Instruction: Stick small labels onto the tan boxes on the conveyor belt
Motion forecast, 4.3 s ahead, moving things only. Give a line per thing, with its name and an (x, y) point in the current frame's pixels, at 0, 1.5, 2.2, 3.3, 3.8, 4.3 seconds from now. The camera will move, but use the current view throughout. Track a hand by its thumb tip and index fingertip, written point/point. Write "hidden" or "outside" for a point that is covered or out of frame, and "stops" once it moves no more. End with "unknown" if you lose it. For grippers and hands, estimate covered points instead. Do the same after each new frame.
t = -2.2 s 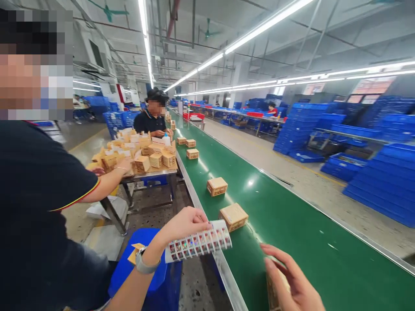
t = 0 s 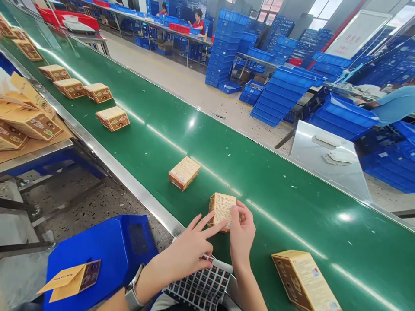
sheet of small labels: (201, 285) (193, 277) (202, 270) (241, 301) outside outside
tan box: (222, 212) (290, 267) stops
tan box: (184, 173) (184, 173) (224, 207) (242, 219) stops
left hand: (210, 269)/(206, 264) (199, 251)/(197, 255) (211, 248)/(210, 251) (242, 268)/(240, 265) (263, 282)/(254, 285) (278, 283)/(264, 287)
right hand: (235, 207)/(233, 210) (233, 233)/(231, 225) (234, 196)/(232, 200) (259, 259)/(255, 248) (278, 290)/(277, 295) (313, 307)/outside

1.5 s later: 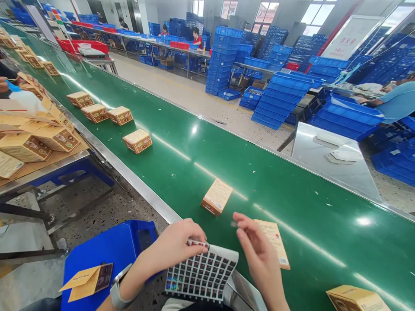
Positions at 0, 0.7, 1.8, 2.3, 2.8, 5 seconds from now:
sheet of small labels: (201, 272) (210, 267) (248, 294) outside outside hidden
tan box: (217, 197) (230, 207) outside stops
left hand: (206, 248)/(204, 252) (218, 247)/(216, 249) (248, 262)/(245, 261) (268, 275)/(260, 279) (282, 275)/(269, 281) unknown
right hand: (237, 230)/(235, 223) (237, 196)/(236, 200) (263, 253)/(259, 244) (283, 283)/(283, 289) (317, 297)/(311, 306) unknown

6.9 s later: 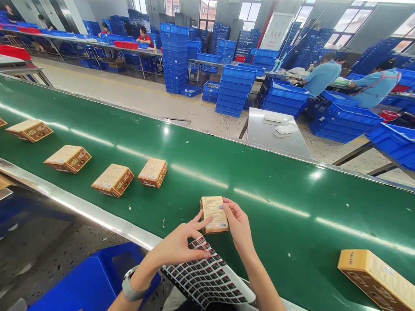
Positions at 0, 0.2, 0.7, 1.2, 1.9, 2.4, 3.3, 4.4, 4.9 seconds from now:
sheet of small labels: (207, 278) (212, 280) (221, 286) (215, 272) (181, 266) (205, 264) (227, 288) (243, 306) (246, 291)
tan box: (215, 213) (219, 215) (231, 219) (238, 221) hidden hidden hidden hidden hidden
tan box: (153, 172) (153, 172) (153, 172) (153, 172) (186, 193) (194, 233) (231, 233) (327, 267) (327, 267)
left hand: (212, 258)/(208, 259) (217, 261)/(212, 262) (230, 267)/(229, 266) (208, 237)/(208, 249) (184, 255)/(192, 252) (212, 264)/(220, 258) (226, 277)/(229, 285) (250, 299)/(253, 307) (240, 262)/(237, 275)
right hand: (224, 203)/(221, 207) (229, 205)/(226, 210) (238, 206)/(243, 204) (230, 238)/(225, 234) (194, 203)/(196, 169) (231, 206)/(230, 193) (240, 220)/(237, 225) (309, 253)/(297, 232) (310, 287)/(297, 278)

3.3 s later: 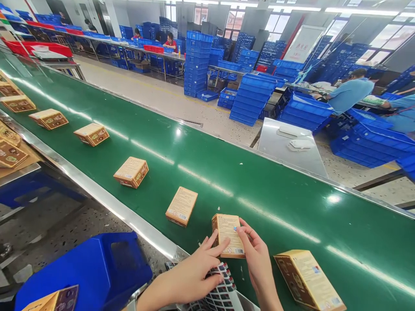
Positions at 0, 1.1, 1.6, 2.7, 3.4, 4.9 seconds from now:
sheet of small labels: (217, 292) outside (236, 299) (235, 300) outside (206, 301)
tan box: (228, 235) (323, 285) stops
tan box: (182, 206) (182, 206) (182, 206) (245, 243) (265, 255) (329, 300)
tan box: (131, 172) (131, 172) (131, 172) (131, 172) (131, 172) (231, 231)
left hand: (218, 281)/(219, 290) (239, 308)/outside (233, 268)/(229, 281) (236, 284)/(233, 295) (254, 306)/outside (215, 279)/(215, 288)
right hand: (239, 227)/(236, 232) (310, 274)/(299, 251) outside/(294, 301) (275, 244)/(264, 236) (281, 248)/(283, 252) (245, 226)/(239, 227)

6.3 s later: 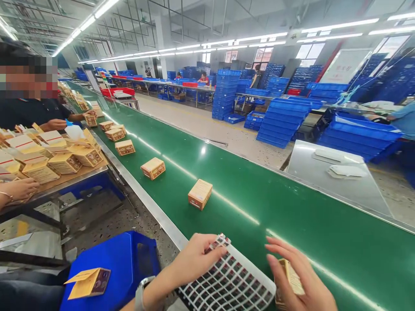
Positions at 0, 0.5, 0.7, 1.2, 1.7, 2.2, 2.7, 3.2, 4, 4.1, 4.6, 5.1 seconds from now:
sheet of small labels: (228, 281) (213, 248) (201, 244) (205, 250) (219, 269) (229, 282) (239, 287) (230, 288) (193, 272) (192, 274) (202, 288) (213, 263)
tan box: (200, 194) (200, 194) (200, 194) (207, 193) (219, 199) (230, 206) (248, 218) (249, 234) stops
tan box: (153, 168) (153, 168) (153, 168) (153, 168) (153, 168) (153, 168) (153, 168) (153, 168) (201, 209) (204, 211) (219, 224) (236, 236)
left hand: (230, 249)/(221, 263) (217, 243)/(206, 254) (210, 251)/(198, 260) (218, 247)/(214, 250) (232, 255)/(222, 263) (243, 265)/(236, 277) (249, 263)/(238, 272) (240, 262)/(226, 273) (204, 241)/(196, 252) (204, 243)/(197, 255) (214, 260)/(205, 269) (199, 230)/(204, 237)
right hand: (274, 265)/(269, 252) (220, 244)/(219, 244) unknown

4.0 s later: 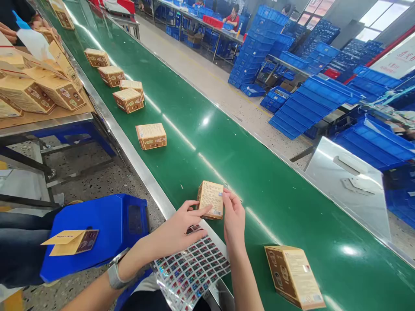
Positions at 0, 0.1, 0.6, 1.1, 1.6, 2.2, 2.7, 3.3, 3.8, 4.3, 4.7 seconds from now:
sheet of small labels: (191, 268) (190, 269) (199, 285) (216, 264) outside outside outside (206, 298) (190, 277) (193, 274) (197, 286)
tan box: (211, 200) (213, 202) (222, 212) (233, 224) stops
tan box: (151, 136) (151, 136) (151, 136) (151, 136) (151, 136) (151, 136) (151, 136) (151, 136) (151, 136) (219, 217) (228, 226)
left hand: (206, 234)/(195, 244) (206, 236)/(196, 248) (214, 255)/(204, 264) (205, 226)/(207, 229) outside/(252, 286) (258, 310)/(244, 291) (239, 282)/(231, 287) (222, 264)/(218, 269) (205, 245)/(202, 249) (194, 262)/(195, 266) (196, 274)/(199, 279)
right hand: (225, 193)/(222, 194) (226, 197)/(223, 201) (232, 204)/(237, 207) (252, 273)/(255, 250) outside/(266, 304) outside (246, 291)/(243, 288) (256, 282)/(253, 271) (253, 273)/(249, 274) (235, 207)/(230, 200) (238, 221)/(232, 218)

